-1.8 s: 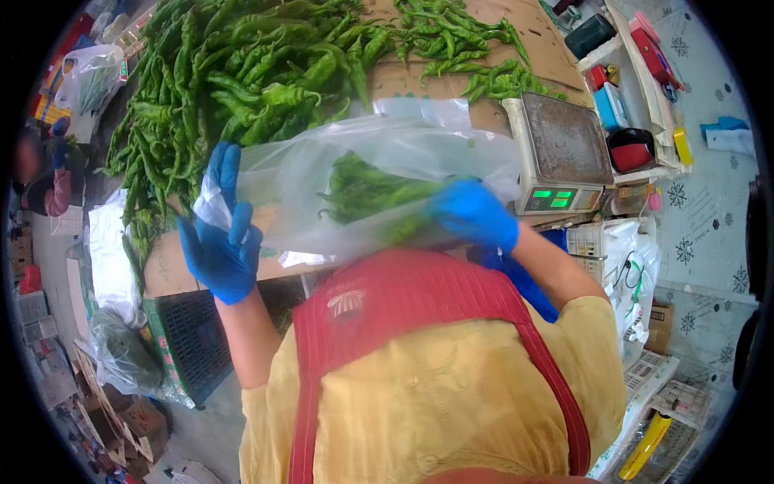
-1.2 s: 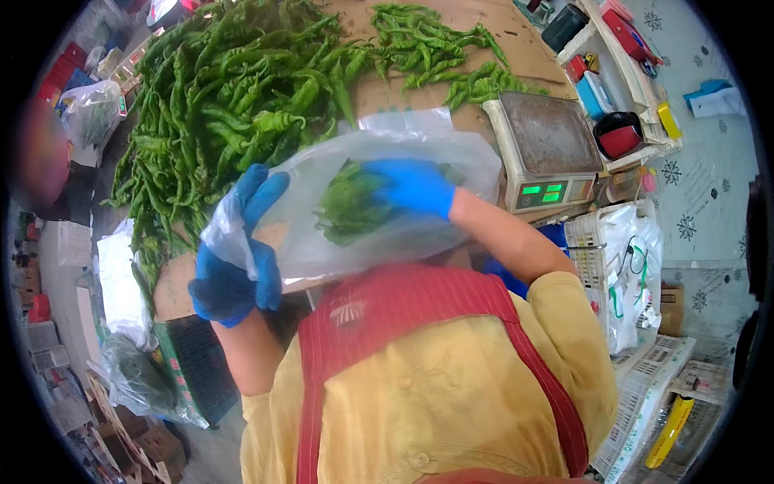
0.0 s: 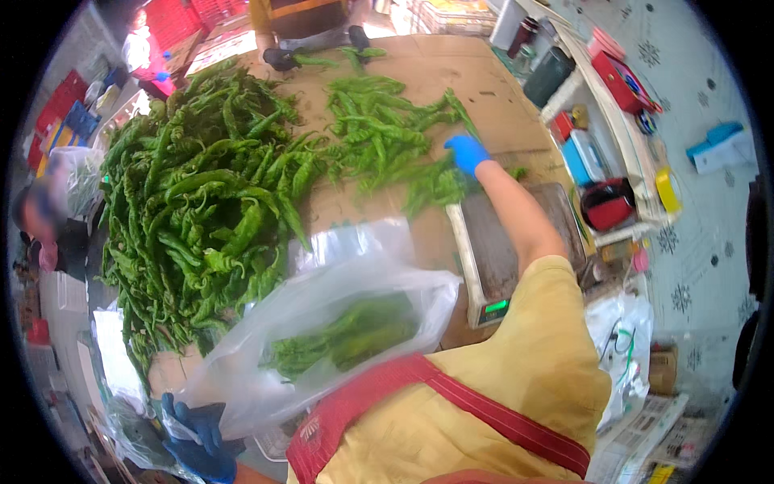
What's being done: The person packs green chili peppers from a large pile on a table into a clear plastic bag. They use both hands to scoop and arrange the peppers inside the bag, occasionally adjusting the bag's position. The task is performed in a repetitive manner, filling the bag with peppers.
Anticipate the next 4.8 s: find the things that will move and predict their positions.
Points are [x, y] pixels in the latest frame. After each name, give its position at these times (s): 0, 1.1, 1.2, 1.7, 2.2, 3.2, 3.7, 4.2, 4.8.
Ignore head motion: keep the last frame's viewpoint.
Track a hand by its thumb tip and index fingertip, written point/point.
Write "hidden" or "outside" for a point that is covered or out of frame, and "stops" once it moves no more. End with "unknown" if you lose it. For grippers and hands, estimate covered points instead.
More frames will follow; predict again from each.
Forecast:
clear plastic bag: [333, 339] [328, 334] [330, 335] [327, 332] [341, 348] [325, 361] [266, 420] [270, 386] [329, 330]
bunch of green chili peppers: [450, 119] [446, 114] [448, 119] [477, 86] [433, 176] [314, 294] [300, 332] [311, 341] hidden
left hand: [164, 438]/[159, 397] [159, 433]/[154, 395] [159, 435]/[154, 398] [160, 425]/[151, 389] [237, 346]/[230, 290] [242, 336]/[241, 306] [169, 467]/[172, 372] [154, 423]/[147, 339] [144, 414]/[141, 357]
right hand: [452, 156]/[446, 149] [451, 137]/[438, 122] [451, 146]/[439, 132] [465, 110]/[460, 91] [460, 174]/[407, 134] [340, 338]/[300, 298] [340, 354]/[298, 335] [363, 359]/[321, 354] [410, 188]/[399, 183]

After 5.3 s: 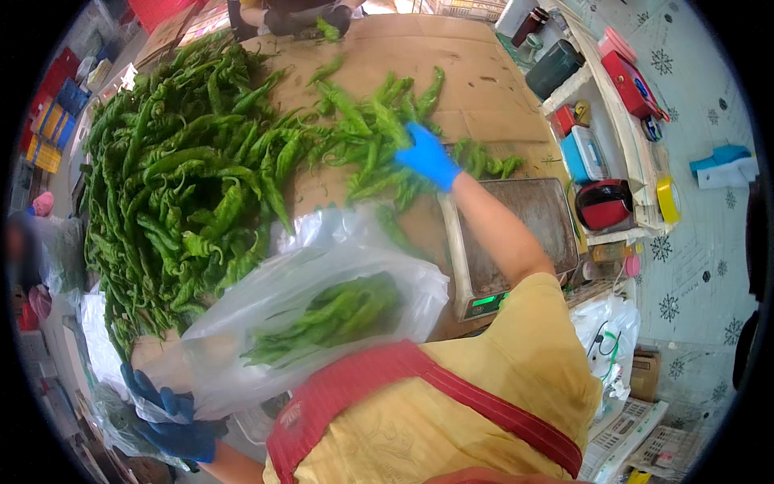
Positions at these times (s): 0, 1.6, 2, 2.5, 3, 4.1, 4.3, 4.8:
clear plastic bag: [308, 321] [294, 346] [275, 381] [287, 365] [267, 371] [318, 312] stops
bunch of green chili peppers: [389, 131] [423, 139] [303, 322] hidden hidden hidden hidden hidden
bunch of green chili peppers: hidden hidden hidden hidden hidden [381, 135] [359, 154] [365, 109]
left hand: [135, 416]/[124, 369] [150, 419]/[142, 355] [142, 438]/[134, 356] [150, 437]/[146, 362] [120, 434]/[106, 356] [146, 426]/[138, 373] [142, 415]/[130, 362] [154, 425]/[145, 379]
right hand: [396, 151]/[399, 128] [419, 171]/[389, 127] [336, 310]/[298, 287] [385, 302]/[382, 278] [417, 307]/[421, 271] [411, 122]/[407, 112] [382, 158]/[363, 144] [384, 126]/[383, 95]

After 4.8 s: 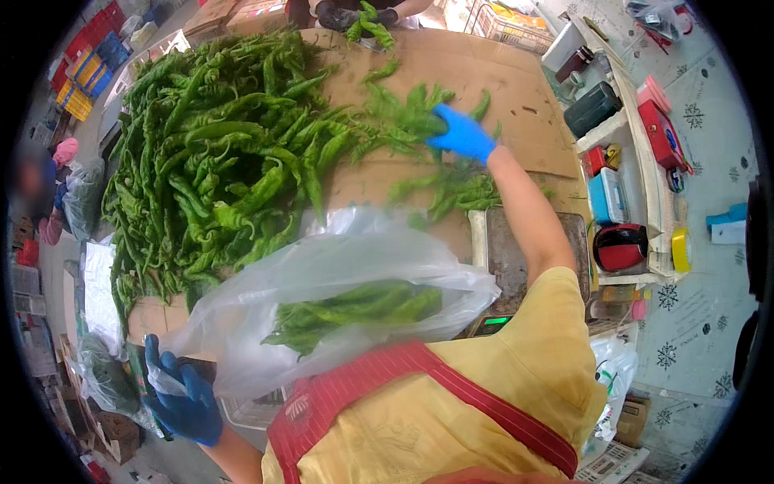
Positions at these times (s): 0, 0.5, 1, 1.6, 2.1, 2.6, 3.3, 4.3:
clear plastic bag: [339, 309] [336, 311] [325, 349] [258, 401] [299, 336] [309, 355] [336, 316] [338, 318]
bunch of green chili peppers: [411, 119] [440, 110] [443, 215] [337, 288] [338, 298] hidden hidden hidden
bunch of green chili peppers: hidden hidden hidden hidden hidden [439, 206] [453, 175] [465, 102]
left hand: [147, 388]/[147, 340] [145, 387]/[146, 330] [152, 374]/[166, 294] [140, 420]/[173, 330] [133, 398]/[161, 316] [114, 419]/[99, 308] [146, 413]/[139, 354] [150, 419]/[134, 344]
right hand: [429, 139]/[431, 108] [463, 91]/[426, 85] [479, 268]/[432, 204] [341, 312]/[312, 285] [402, 269]/[398, 247] [460, 308]/[453, 286] [486, 167]/[480, 152] [473, 126]/[466, 107]

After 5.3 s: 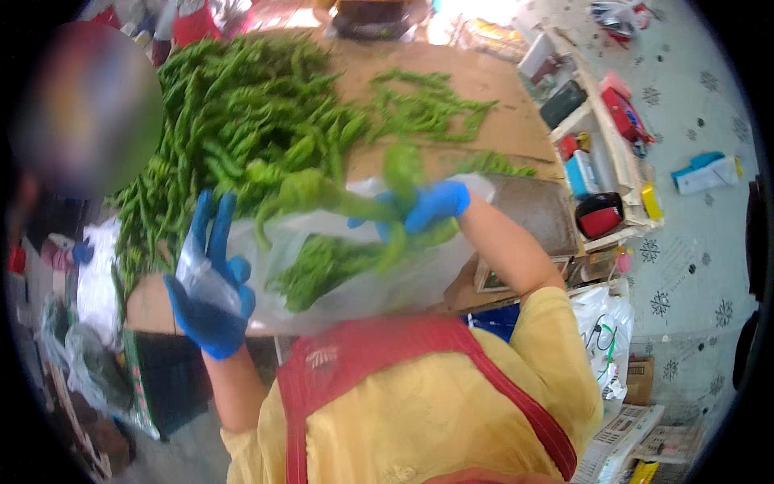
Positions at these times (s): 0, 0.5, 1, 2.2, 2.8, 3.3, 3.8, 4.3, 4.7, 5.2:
clear plastic bag: [351, 264] [351, 244] [355, 241] [356, 247] [409, 231] [380, 257] [361, 265] [362, 237] [363, 241] [364, 248]
bunch of green chili peppers: [375, 206] [438, 232] hidden hidden hidden hidden hidden hidden hidden hidden
bunch of green chili peppers: hidden hidden [431, 118] [432, 132] [462, 114] [394, 164] [324, 259] hidden hidden hidden
left hand: [161, 275]/[204, 201] [163, 291]/[211, 215] [157, 277]/[187, 204] [164, 315]/[164, 256] [281, 233]/[277, 190] [353, 240]/[354, 221] [186, 275]/[218, 211] [164, 286]/[186, 228] [157, 274]/[169, 230] [161, 262]/[152, 234]
right hand: [407, 235]/[362, 216] [443, 231]/[434, 216] [452, 241]/[452, 220] [452, 144]/[444, 131] [486, 101]/[463, 82] [392, 183]/[363, 152] [354, 252]/[327, 234] [393, 225]/[374, 213] [489, 162]/[496, 156] [473, 142]/[469, 124]

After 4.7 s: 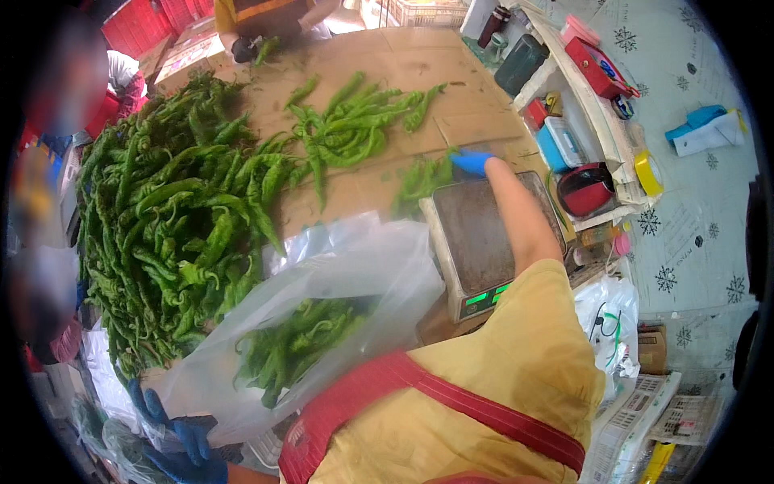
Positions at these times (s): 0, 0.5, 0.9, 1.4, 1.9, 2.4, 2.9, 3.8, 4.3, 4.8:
clear plastic bag: [302, 333] [311, 329] [311, 333] [306, 331] [287, 380] [255, 448] [265, 408] [237, 454] stops
curved light green chili pepper: hidden hidden [399, 149] [429, 92] [306, 249] [253, 364] [251, 359] [183, 436] [225, 453] [281, 320]
straight dark green chili pepper: hidden hidden [407, 165] [458, 115] [396, 237] [300, 339] [297, 345] [230, 422] [215, 446] [203, 469]
left hand: [142, 438]/[133, 386] [139, 435]/[123, 397] [146, 448]/[131, 410] [149, 438]/[137, 399] [160, 421]/[160, 381] [164, 387]/[173, 333] [223, 356]/[222, 333] [157, 453]/[130, 409] [143, 449]/[137, 434] [174, 483]/[165, 476]
right hand: [444, 159]/[453, 147] [420, 143]/[411, 122] [413, 165]/[396, 129] [455, 122]/[444, 114] [396, 269]/[350, 241] [303, 360]/[273, 349] [299, 359]/[282, 356] [282, 464]/[227, 418] [265, 454]/[260, 453] [306, 388]/[278, 358]

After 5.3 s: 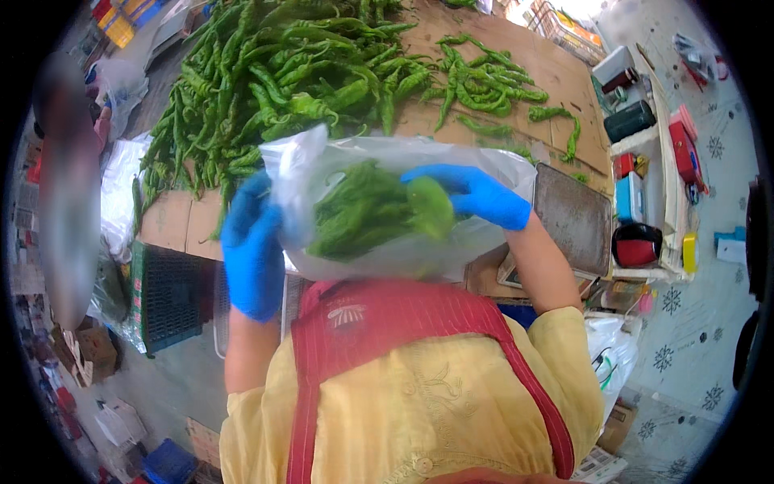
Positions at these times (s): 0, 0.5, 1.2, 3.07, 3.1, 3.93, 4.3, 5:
clear plastic bag: [387, 208] [377, 211] [384, 220] [397, 232] [398, 232] [395, 217] [404, 219] [414, 206]
bunch of green chili peppers: [486, 131] [486, 131] [493, 141] [448, 154] [453, 155] [384, 240] hidden hidden
left hand: [282, 216]/[260, 178] [196, 258]/[161, 207] [187, 260]/[159, 251] [381, 244]/[369, 194] [375, 239]/[363, 187] [187, 218]/[221, 172] [167, 199]/[188, 165] [203, 190]/[167, 163]
right hand: [443, 206]/[420, 175] [483, 235]/[470, 204] [501, 159]/[492, 145] [419, 165]/[422, 122] [425, 168]/[428, 123] [414, 269]/[393, 223] [549, 171]/[543, 167] [567, 190]/[564, 180]

